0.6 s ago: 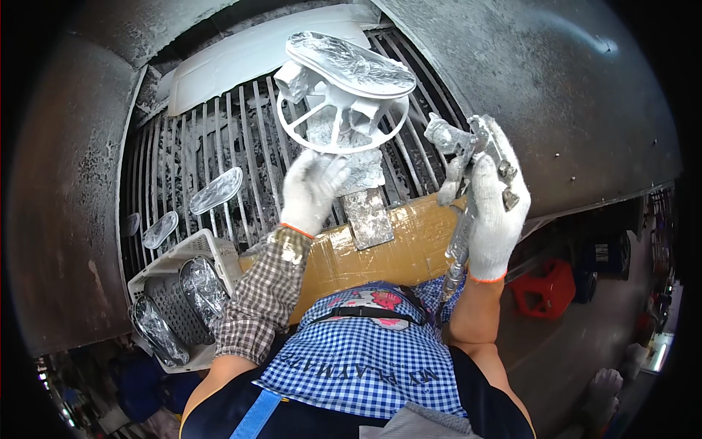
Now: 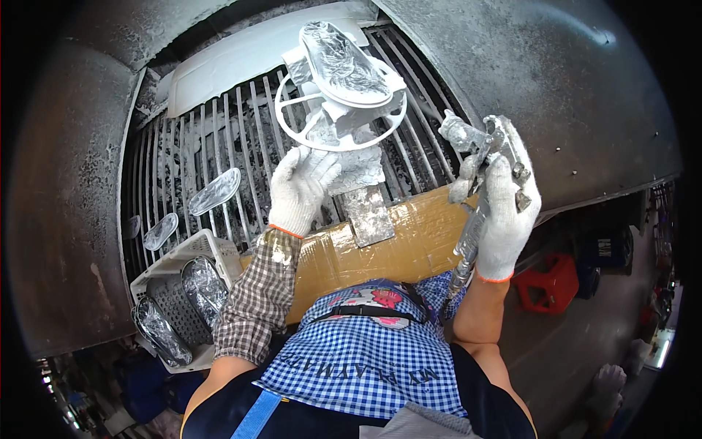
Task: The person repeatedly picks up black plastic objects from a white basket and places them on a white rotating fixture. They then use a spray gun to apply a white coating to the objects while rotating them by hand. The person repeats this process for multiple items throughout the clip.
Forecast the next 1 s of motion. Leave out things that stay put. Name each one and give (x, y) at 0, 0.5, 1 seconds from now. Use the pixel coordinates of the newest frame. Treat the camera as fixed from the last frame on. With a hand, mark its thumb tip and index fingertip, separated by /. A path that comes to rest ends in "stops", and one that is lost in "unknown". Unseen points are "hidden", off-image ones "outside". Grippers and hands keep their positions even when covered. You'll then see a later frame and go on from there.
metal spray gun: (478, 150) (426, 138) (446, 92)
left hand: (293, 151)/(312, 141) (272, 152)/(290, 148) (301, 160)/(323, 157)
right hand: (487, 162)/(485, 128) (443, 144)/(440, 110) (459, 90)/(460, 69)

